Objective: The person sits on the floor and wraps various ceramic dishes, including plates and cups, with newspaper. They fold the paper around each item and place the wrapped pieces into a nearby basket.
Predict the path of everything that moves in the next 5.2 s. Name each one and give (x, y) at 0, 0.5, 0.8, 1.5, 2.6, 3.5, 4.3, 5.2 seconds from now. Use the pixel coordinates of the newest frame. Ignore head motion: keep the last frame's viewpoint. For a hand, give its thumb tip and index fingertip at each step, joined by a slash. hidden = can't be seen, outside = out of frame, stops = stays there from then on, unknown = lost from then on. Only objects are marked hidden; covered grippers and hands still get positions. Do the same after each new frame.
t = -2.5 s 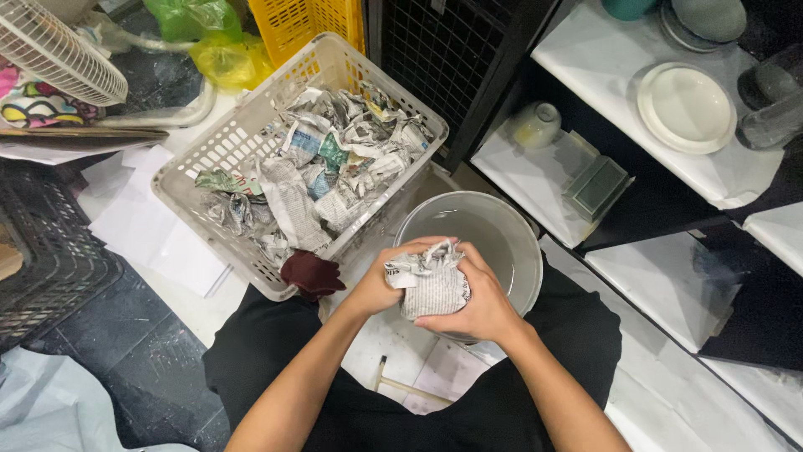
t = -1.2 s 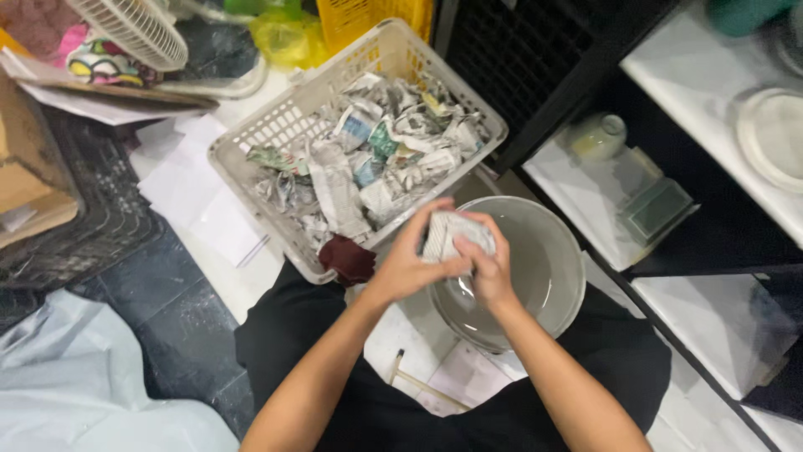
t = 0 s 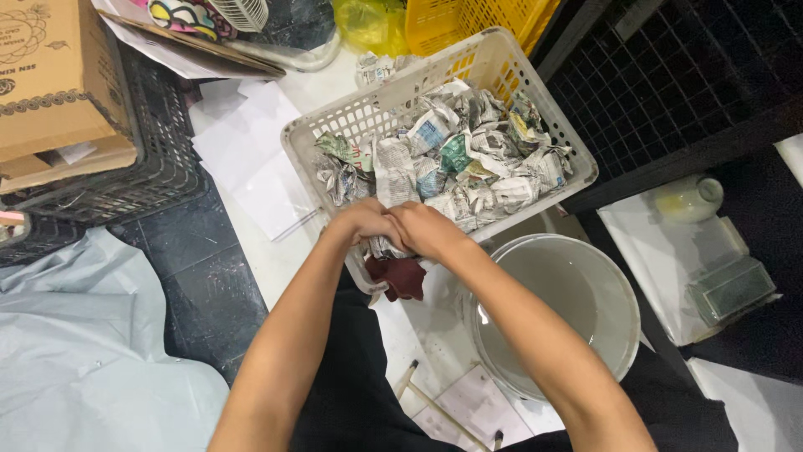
newspaper-wrapped round bundle: (388, 242) (403, 241) (401, 229) (357, 154) (387, 184) (374, 173) (378, 178) (398, 234)
long crumpled gray newspaper piece: (394, 171) (394, 171) (391, 162) hidden (454, 138) (432, 127) (432, 127) hidden
left hand: (399, 247)/(389, 236) (412, 258)/(390, 213) (404, 241)/(397, 198) (372, 160)/(355, 136) (395, 204)/(371, 166) (386, 192)/(351, 152) (390, 200)/(354, 163) (398, 252)/(392, 213)
right hand: (390, 220)/(387, 213) (395, 200)/(386, 186) (393, 197)/(384, 192) (402, 265)/(355, 233) (408, 159)/(415, 150) (397, 239)/(369, 224) (400, 236)/(399, 228) (424, 189)/(421, 164)

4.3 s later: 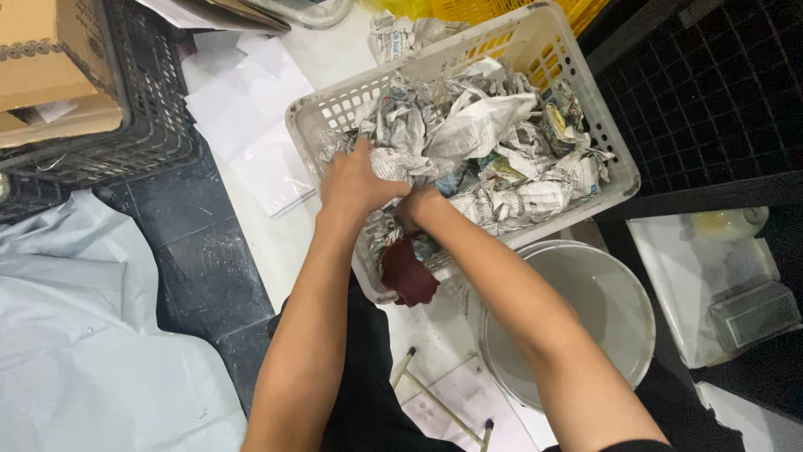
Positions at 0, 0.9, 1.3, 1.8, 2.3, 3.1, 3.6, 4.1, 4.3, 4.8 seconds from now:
newspaper-wrapped round bundle: (393, 167) (406, 220) (410, 228) hidden hidden hidden hidden hidden hidden hidden
light blue newspaper strip: hidden hidden hidden hidden (457, 185) (553, 245) (592, 352) outside outside (696, 435)
left hand: (405, 194)/(365, 146) (406, 241)/(401, 196) (416, 223)/(402, 210) (405, 227)/(398, 209) (433, 225)/(409, 211) (489, 246)/(498, 207) (593, 352)/(606, 333) outside outside/(796, 448) (618, 404)/(640, 415)
right hand: (410, 226)/(409, 215) (443, 180)/(442, 150) (437, 187)/(451, 184) (380, 193)/(388, 159) (454, 162)/(448, 155) (597, 257)/(635, 220) (603, 367)/(637, 377) outside/(736, 429) outside/(740, 443) outside

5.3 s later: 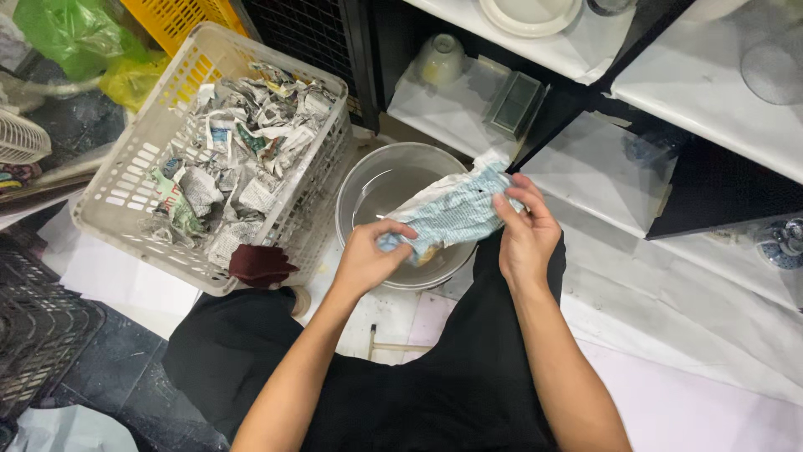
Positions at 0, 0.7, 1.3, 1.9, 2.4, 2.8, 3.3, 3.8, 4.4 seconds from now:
light blue newspaper strip: (452, 213) (454, 214) (554, 279) (644, 303) (698, 277) (700, 299) (647, 338) (376, 176) (319, 180)
small clear glass: hidden hidden hidden (771, 239) (751, 247) (788, 275) (740, 314) (461, 207) (346, 234)
left hand: (404, 245)/(412, 238) (411, 281)/(397, 226) (525, 318)/(526, 314) (638, 348)/(640, 308) (672, 318)/(665, 293) (667, 341)/(671, 308) (585, 379)/(615, 360) (392, 259)/(379, 224) (326, 248)/(312, 201)
right hand: (497, 202)/(508, 193) (518, 209)/(537, 193) (625, 271)/(626, 253) (680, 301)/(699, 292) (729, 239)/(763, 246) (772, 265)/(794, 266) (762, 323)/(746, 313) (477, 206)/(475, 190) (347, 248)/(348, 230)

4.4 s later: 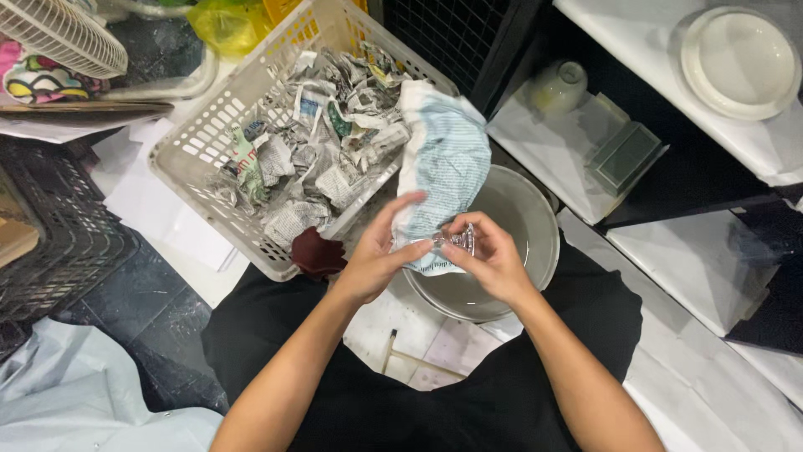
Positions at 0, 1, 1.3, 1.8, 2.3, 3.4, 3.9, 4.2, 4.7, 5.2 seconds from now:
light blue newspaper strip: (439, 173) (425, 196) (424, 207) (441, 185) (438, 201) (432, 233) (428, 238) (432, 257) (443, 226) (439, 241)
small clear glass: (454, 240) (460, 236) (448, 245) (445, 247) (443, 253) (450, 272) (445, 262) (444, 268) (443, 249) (448, 246)
left hand: (430, 250)/(423, 193) (436, 265)/(438, 220) (437, 246)/(438, 236) (427, 229)/(433, 225) (430, 234)/(435, 237) (435, 267)/(433, 238) (426, 242)/(434, 254) (427, 249)/(435, 260) (423, 243)/(432, 232) (426, 232)/(429, 236)
right hand: (447, 253)/(451, 234) (464, 223)/(463, 218) (458, 228)/(459, 196) (441, 247)/(444, 226) (445, 246)/(451, 216) (460, 236)/(448, 228) (471, 242)/(461, 228) (456, 288)/(447, 239) (464, 250)/(459, 228) (455, 256)/(458, 225)

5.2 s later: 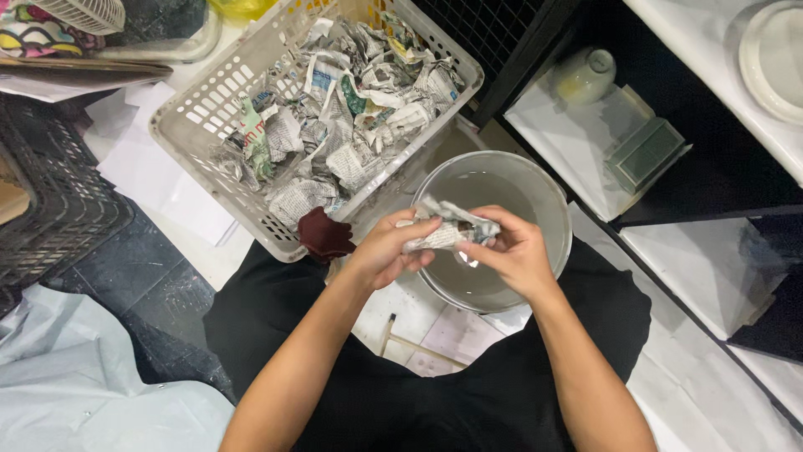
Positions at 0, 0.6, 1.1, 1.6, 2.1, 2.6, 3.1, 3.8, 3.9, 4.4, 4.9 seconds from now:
light blue newspaper strip: (449, 230) (444, 232) (444, 233) (437, 234) (433, 238) (421, 223) (300, 175) (314, 196) hidden hidden hidden
maroon cloth: (325, 234) (325, 234) (325, 234) (325, 234) (325, 234) (325, 234) (325, 234) (325, 234) (325, 234) (291, 226) (181, 140)
left hand: (435, 220)/(438, 224) (435, 229)/(436, 225) (440, 227)/(431, 228) (445, 233)/(435, 226) (437, 225)/(432, 225) (417, 199)/(411, 212) (313, 183)/(291, 178) (307, 217)/(309, 204) (313, 216)/(310, 196) (305, 212)/(313, 199) (348, 209)/(346, 203)
right hand: (465, 246)/(469, 215) (459, 234)/(459, 216) (460, 225)/(460, 219) (460, 218)/(463, 212) (427, 257)/(435, 211) (424, 233)/(423, 215) (323, 174)/(314, 163) (307, 194)/(312, 189) (300, 218)/(312, 206) (306, 232)/(304, 218) (209, 146)/(196, 133)

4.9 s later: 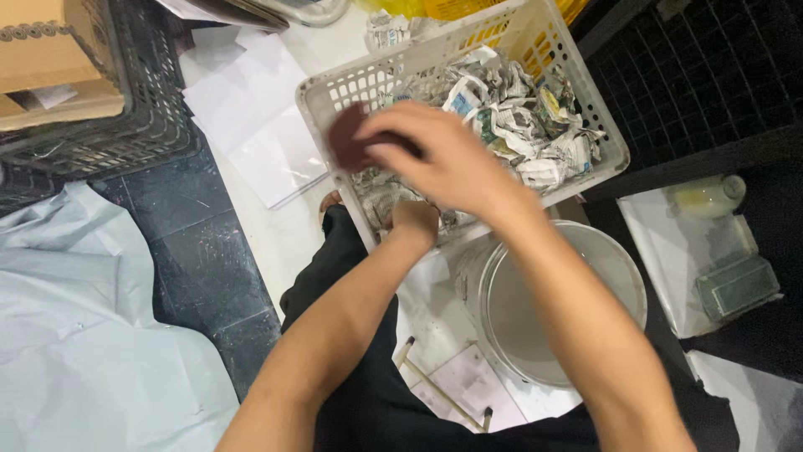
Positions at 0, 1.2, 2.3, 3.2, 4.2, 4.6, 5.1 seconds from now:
maroon cloth: (355, 138) (343, 198) stops
newspaper sheet with blue stripe: (463, 98) (463, 98) (452, 102) (472, 180) (586, 272) (596, 279) (599, 283)
left hand: (425, 227)/(422, 220) (391, 276)/(390, 253) (431, 186)/(422, 160) (454, 166)/(448, 157) (555, 261)/(562, 244) (559, 258)/(561, 231) (562, 270)/(570, 245)
right hand: (381, 155)/(373, 137) (443, 137)/(438, 117) (431, 139)/(443, 132) (494, 183)/(487, 162) (590, 303)/(604, 265) (618, 295)/(626, 289) (593, 333)/(624, 280)

